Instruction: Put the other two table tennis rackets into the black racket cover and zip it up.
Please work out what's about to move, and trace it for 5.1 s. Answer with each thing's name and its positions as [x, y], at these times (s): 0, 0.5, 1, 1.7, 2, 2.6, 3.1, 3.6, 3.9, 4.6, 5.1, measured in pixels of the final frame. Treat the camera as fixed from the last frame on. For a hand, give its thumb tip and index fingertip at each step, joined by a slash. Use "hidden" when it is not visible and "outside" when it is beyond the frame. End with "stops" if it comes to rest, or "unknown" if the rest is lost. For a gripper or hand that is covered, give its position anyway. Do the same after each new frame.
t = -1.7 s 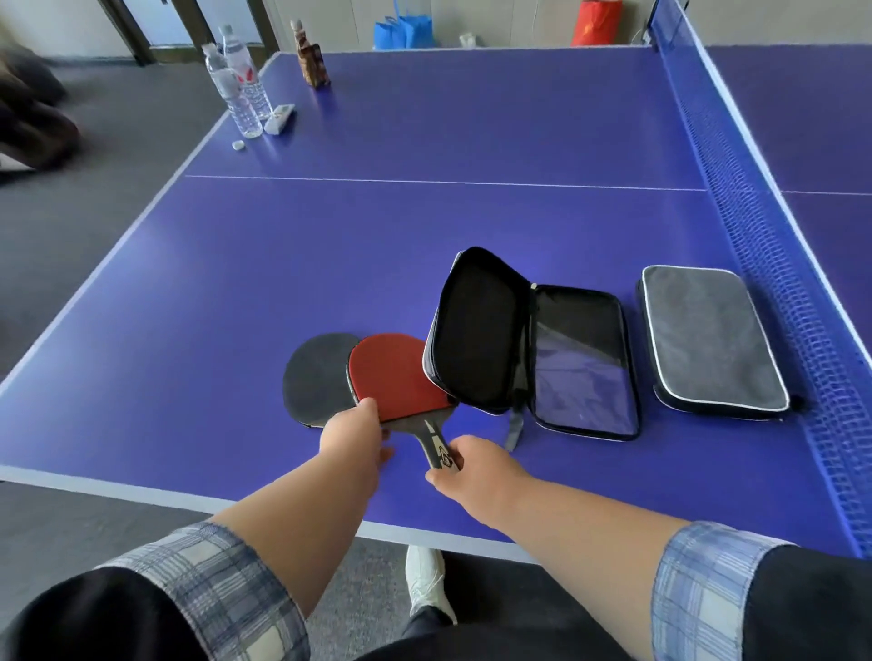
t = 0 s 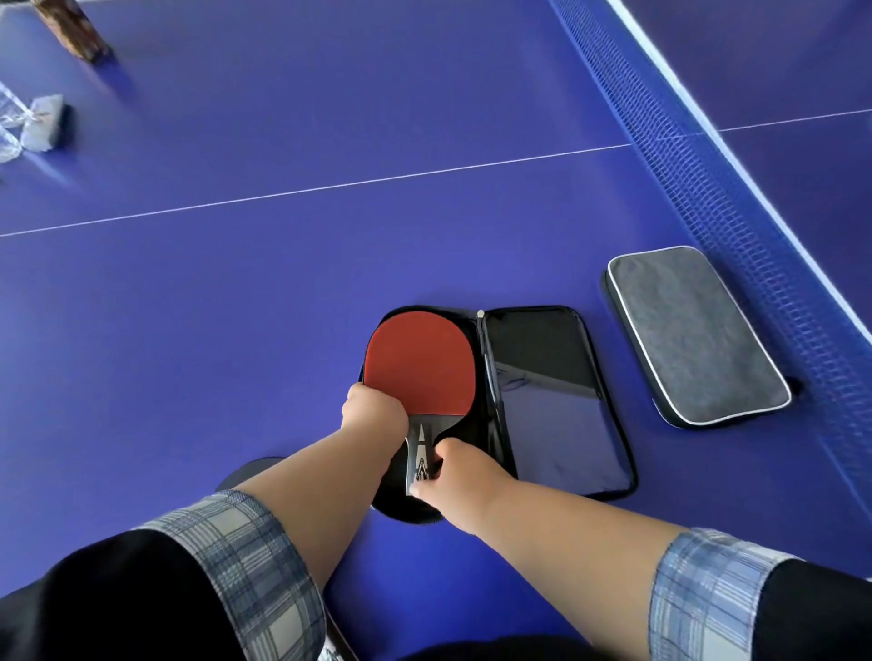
red table tennis racket: [420, 382] [418, 393] [426, 408] [421, 439] stops
black table tennis racket: [259, 474] [259, 474] [259, 474] [302, 522] [353, 444] [445, 381] [435, 380] [430, 381] [437, 383] stops
black racket cover with logo: [497, 409] [497, 409] [511, 399] [507, 400] [507, 400] [507, 400] [507, 400] [507, 400] [499, 403] [524, 394] [475, 404]
left hand: [375, 403]/[368, 398] [373, 439]/[365, 421] [396, 474]/[378, 446] [211, 583]/[221, 564] [270, 481]/[263, 455] [389, 387]/[380, 358] [379, 393]/[387, 378] [365, 402]/[385, 381] [400, 429]/[373, 403] [479, 450]/[406, 443] [420, 444]/[428, 446]
right hand: [413, 484]/[433, 465] [426, 487]/[433, 451] [436, 472]/[428, 449] [315, 544]/[317, 517] [389, 489]/[378, 452] [487, 405]/[480, 397] [481, 405]/[468, 386] [476, 407]/[471, 379] [613, 399]/[631, 376] [632, 432]/[623, 420] [525, 487]/[510, 423]

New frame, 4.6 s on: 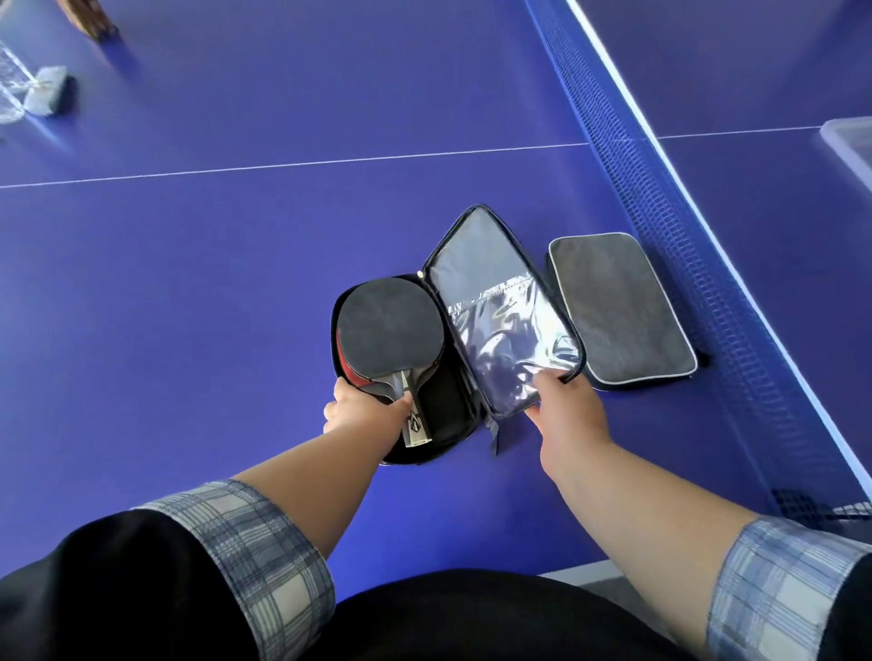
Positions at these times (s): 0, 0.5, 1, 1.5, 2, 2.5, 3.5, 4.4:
black racket cover with logo: [456, 348] [411, 352] [419, 359] [459, 382] [454, 385] [461, 386] [459, 386] [453, 422]
left hand: [410, 392]/[349, 387] [355, 381]/[367, 389] [379, 374]/[380, 394] [458, 425]/[456, 439] [359, 298]/[368, 297] [404, 298]/[419, 298] [348, 393]/[359, 394] [365, 368]/[372, 370]
right hand: [540, 377]/[533, 367] [441, 418]/[432, 363] [425, 455]/[422, 394] [401, 367]/[415, 320] [391, 346]/[423, 335] [390, 337]/[420, 295] [389, 332]/[422, 292] [386, 397]/[396, 340]

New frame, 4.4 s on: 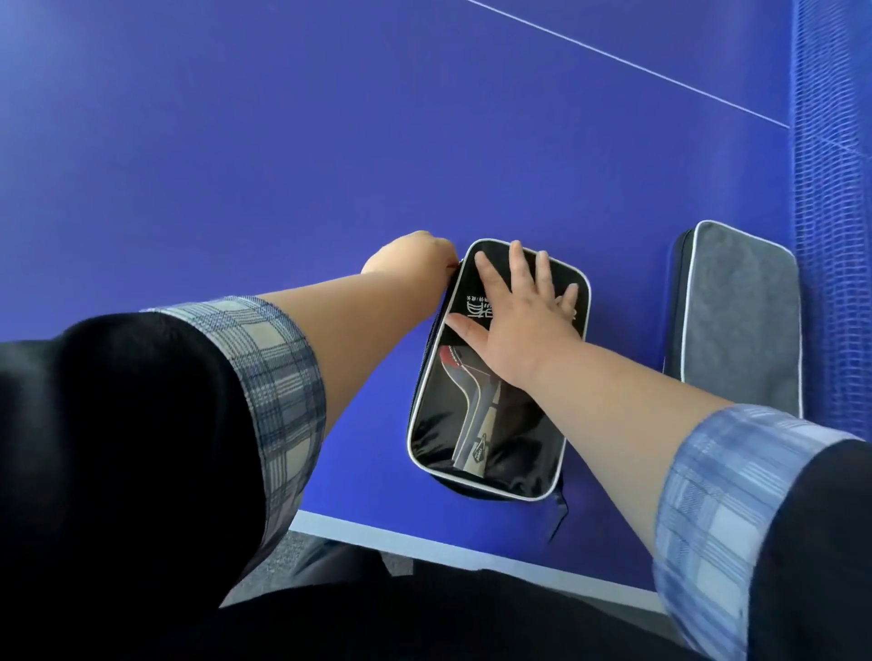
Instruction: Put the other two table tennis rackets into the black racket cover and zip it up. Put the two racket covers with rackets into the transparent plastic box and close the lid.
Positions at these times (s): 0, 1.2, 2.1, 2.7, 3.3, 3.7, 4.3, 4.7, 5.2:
black racket cover with logo: [499, 371] [503, 308] [492, 279] [494, 278] [492, 286] [633, 288] [807, 332] [765, 327] [762, 324]
grey racket cover: [738, 324] [738, 324] [738, 324] [738, 324] [738, 324] [738, 324] [722, 354] [711, 375] [697, 401]
left hand: [434, 269]/[438, 275] [364, 300]/[385, 303] [386, 367]/[386, 390] [444, 377]/[433, 406] [410, 323]/[415, 308] [529, 228]/[564, 206] [808, 198]/[823, 202] [746, 210]/[746, 213] [842, 227]/[741, 234]
right hand: [449, 311]/[482, 253] [431, 288]/[448, 236] [424, 238]/[459, 197] [426, 228]/[464, 195] [580, 304]/[579, 293] [697, 375]/[704, 373] [762, 410]/[743, 417] [751, 386]/[727, 415] [800, 387]/[724, 408]

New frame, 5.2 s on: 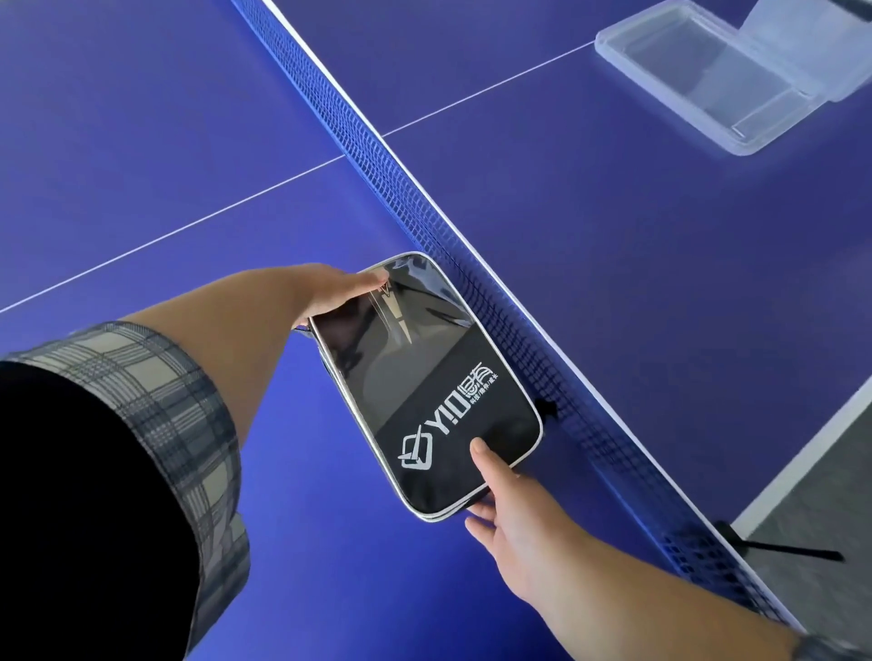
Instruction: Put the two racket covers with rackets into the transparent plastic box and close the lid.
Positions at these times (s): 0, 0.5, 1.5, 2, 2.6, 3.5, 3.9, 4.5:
black racket cover with logo: [425, 383] [369, 433] outside outside outside outside outside outside
grey racket cover: [431, 515] [448, 595] outside outside outside outside outside outside
left hand: [391, 267]/[362, 302] [276, 367]/[292, 395] outside outside outside outside outside outside
right hand: [475, 440]/[476, 461] [459, 458]/[469, 450] outside outside outside outside outside outside

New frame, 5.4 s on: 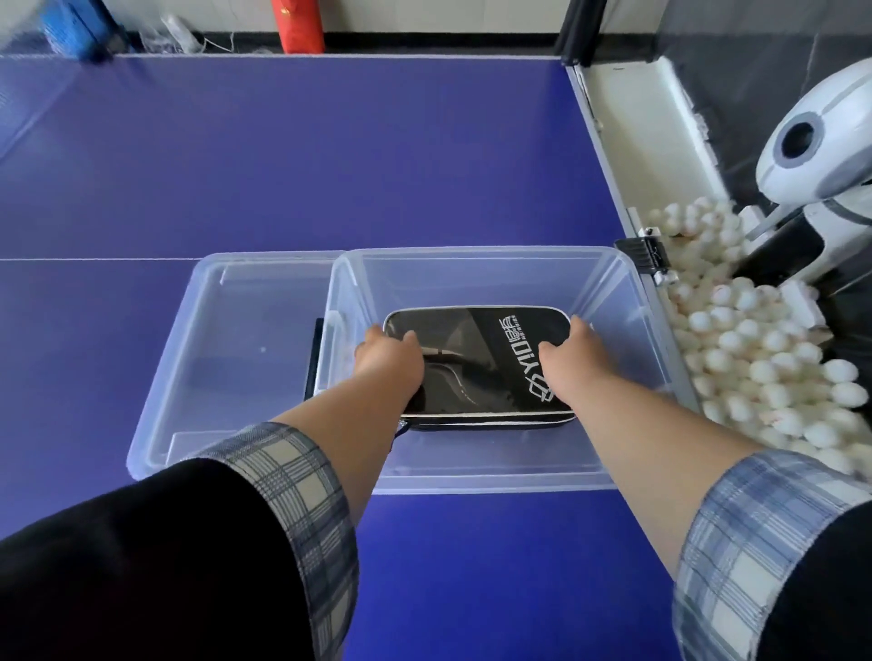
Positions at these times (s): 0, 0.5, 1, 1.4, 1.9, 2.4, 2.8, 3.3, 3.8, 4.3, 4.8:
transparent plastic box lid: [243, 357] [243, 357] [243, 357] [254, 364] [178, 354] [94, 176] [355, 48] [511, 313] [510, 335] [495, 359] [492, 362]
left hand: [402, 333]/[374, 333] [94, 421]/[114, 399] [93, 470]/[83, 448] [129, 452]/[135, 453] [9, 427]/[55, 439] outside [91, 284]/[81, 248] [329, 384]/[362, 352] [384, 460]/[382, 424] [377, 489]/[377, 453] [416, 491]/[403, 446]
right hand: [546, 340]/[568, 324] [180, 400]/[194, 327] [253, 464]/[291, 422] [293, 441]/[339, 409] [244, 432]/[297, 395] [249, 371]/[270, 366] [781, 276]/[645, 269] outside/[738, 286] [713, 394]/[692, 367] [680, 431]/[685, 390] [674, 444]/[682, 387]

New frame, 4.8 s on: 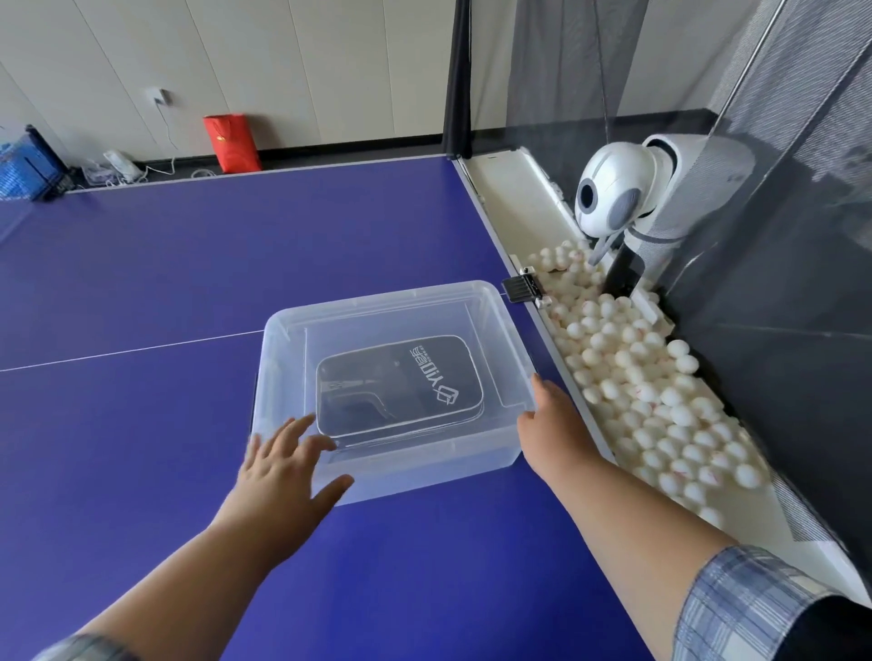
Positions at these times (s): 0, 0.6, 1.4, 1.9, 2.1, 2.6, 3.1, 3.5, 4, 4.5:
left hand: [344, 478]/[333, 448] [528, 383]/[529, 347] [533, 382]/[514, 345] [520, 401]/[522, 347] [522, 396]/[521, 346] [326, 408]/[312, 370] [270, 423]/[268, 438] [268, 416]/[266, 396] [264, 417]/[258, 395] [269, 420]/[246, 379]
right hand: [535, 411]/[537, 371] [545, 367]/[536, 360] [503, 339]/[525, 321] [506, 351]/[520, 320] [508, 352]/[517, 321] [368, 390]/[381, 347] [276, 406]/[262, 386] [259, 404]/[272, 378] [253, 404]/[271, 371] [275, 402]/[287, 366]

